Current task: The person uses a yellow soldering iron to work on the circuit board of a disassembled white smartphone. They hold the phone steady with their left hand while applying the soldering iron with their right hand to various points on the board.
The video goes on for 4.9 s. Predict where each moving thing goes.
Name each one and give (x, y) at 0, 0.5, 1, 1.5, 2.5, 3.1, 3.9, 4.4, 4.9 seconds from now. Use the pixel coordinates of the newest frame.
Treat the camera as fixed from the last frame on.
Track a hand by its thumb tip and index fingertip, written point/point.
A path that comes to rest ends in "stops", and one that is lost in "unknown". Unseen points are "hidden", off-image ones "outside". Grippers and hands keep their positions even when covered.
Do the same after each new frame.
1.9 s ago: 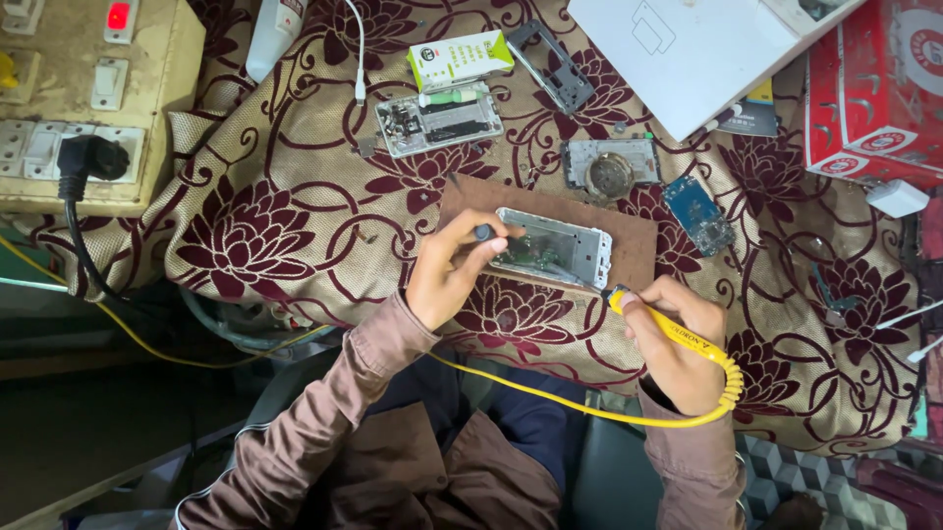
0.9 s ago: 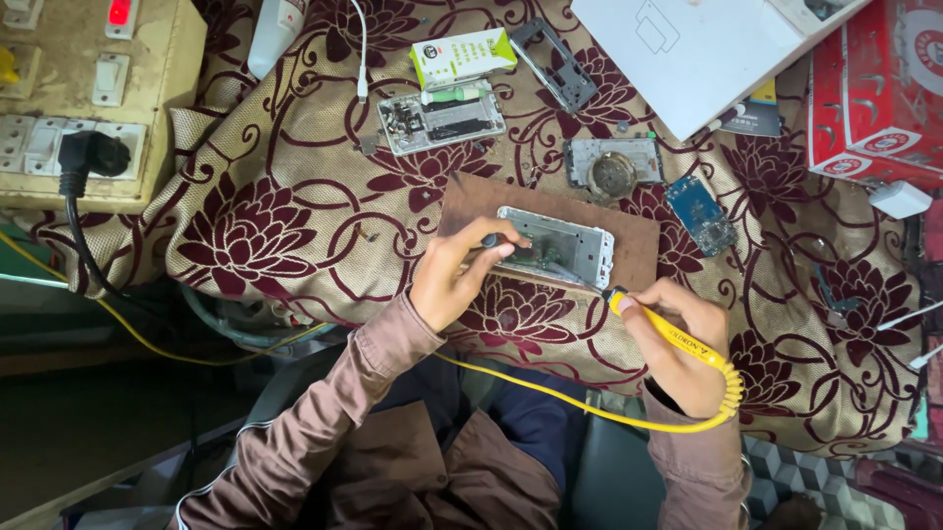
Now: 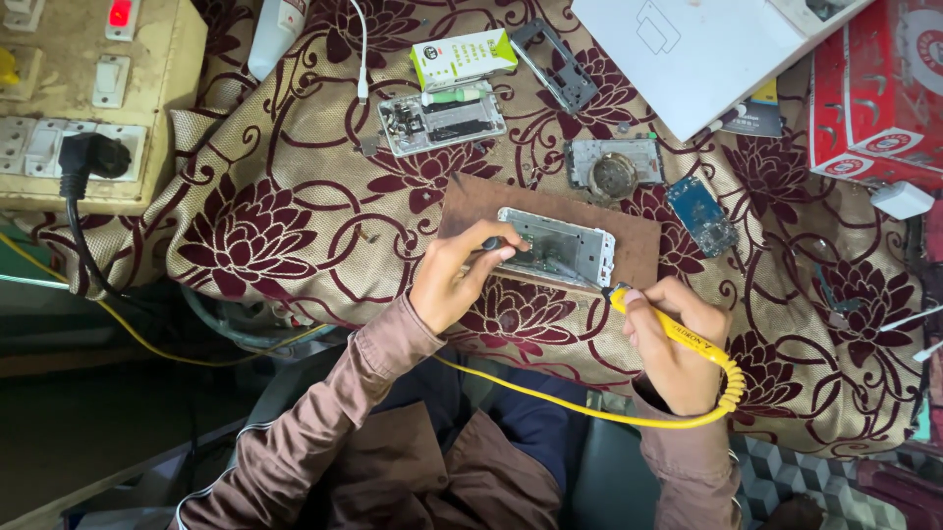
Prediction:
right hand: (632, 296)/(633, 318) (633, 298)/(634, 318) (628, 301)/(631, 318) (617, 309)/(623, 322) (633, 297)/(633, 322) (623, 305)/(627, 321) (644, 300)/(639, 314) (633, 309)/(636, 319) (626, 318)/(631, 316)

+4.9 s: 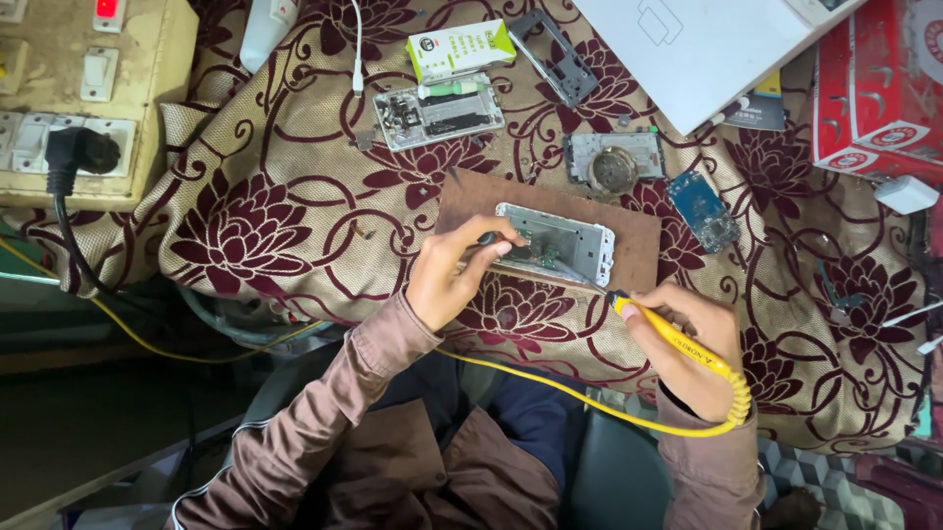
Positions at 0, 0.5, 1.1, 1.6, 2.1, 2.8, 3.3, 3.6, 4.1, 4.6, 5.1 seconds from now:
right hand: (626, 314)/(631, 312) (644, 295)/(642, 322) (632, 306)/(631, 311) (641, 294)/(638, 319) (629, 313)/(627, 315) (641, 302)/(638, 318) (635, 307)/(634, 319) (637, 305)/(635, 319) (632, 308)/(633, 317) (636, 309)/(634, 318) (642, 306)/(639, 315)

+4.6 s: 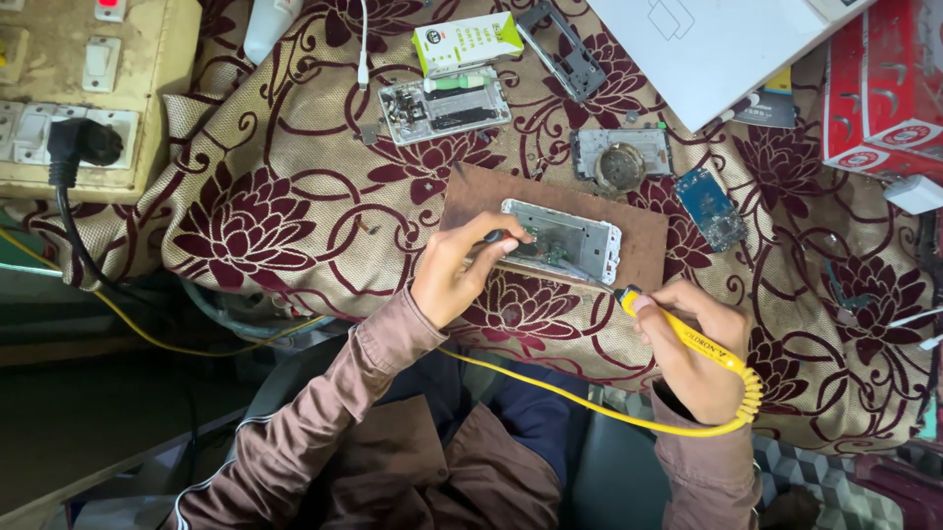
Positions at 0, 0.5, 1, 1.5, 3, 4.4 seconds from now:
yellow soldering iron: (675, 324) (681, 325) (688, 325) (695, 323) (678, 329) (681, 332)
right hand: (643, 305)/(641, 314) (649, 303)/(646, 312) (655, 302)/(651, 313) (663, 298)/(656, 316) (647, 307)/(650, 309) (648, 306)/(653, 313)

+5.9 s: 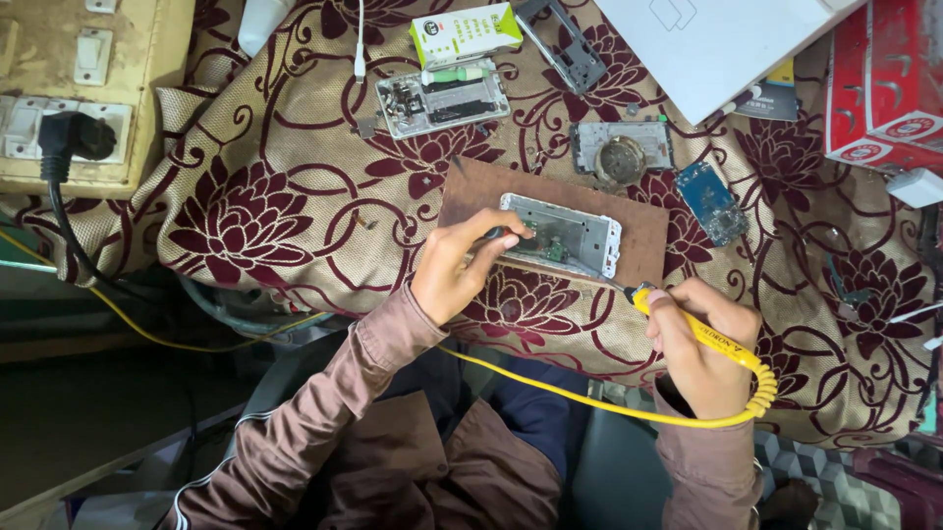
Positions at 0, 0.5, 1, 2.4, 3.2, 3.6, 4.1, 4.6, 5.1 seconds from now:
yellow soldering iron: (688, 324) (678, 323) (689, 320) (695, 314) (699, 316) (696, 315) (693, 316) (706, 310) (702, 311)
right hand: (657, 297)/(654, 320) (641, 304)/(645, 316) (658, 292)/(657, 320) (658, 290)/(654, 308) (665, 289)/(656, 313) (657, 295)/(654, 312) (649, 298)/(652, 300) (671, 281)/(663, 306) (660, 287)/(657, 303)

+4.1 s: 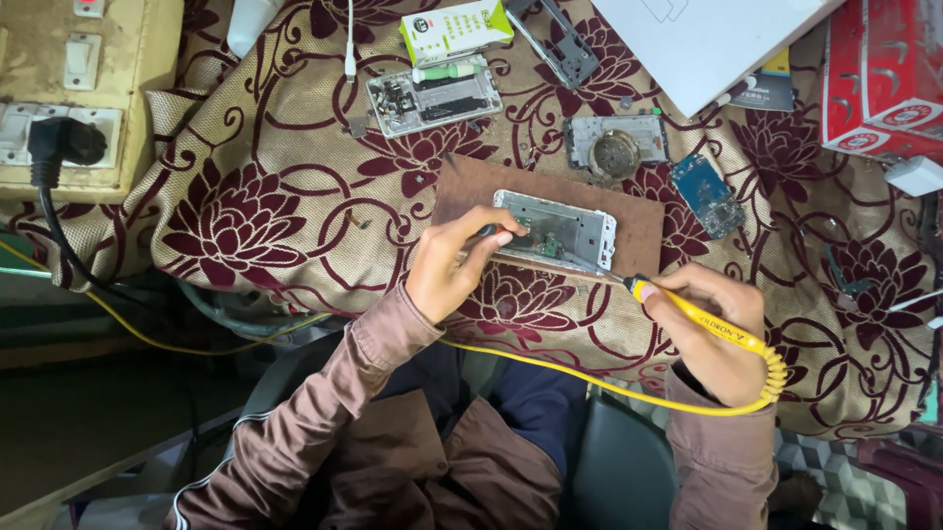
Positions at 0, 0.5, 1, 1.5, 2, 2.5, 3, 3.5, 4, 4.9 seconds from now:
yellow soldering iron: (690, 311) (703, 304) (698, 305) (690, 306) (699, 301) (714, 247) (698, 205) (714, 294) (710, 303) (704, 307)
right hand: (646, 293)/(649, 295) (668, 276)/(660, 301) (656, 282)/(654, 298) (646, 290)/(649, 297) (660, 275)/(658, 303) (691, 221)/(685, 241) (674, 179)/(673, 186) (681, 270)/(674, 277) (673, 280)/(669, 293) (669, 283)/(666, 302)

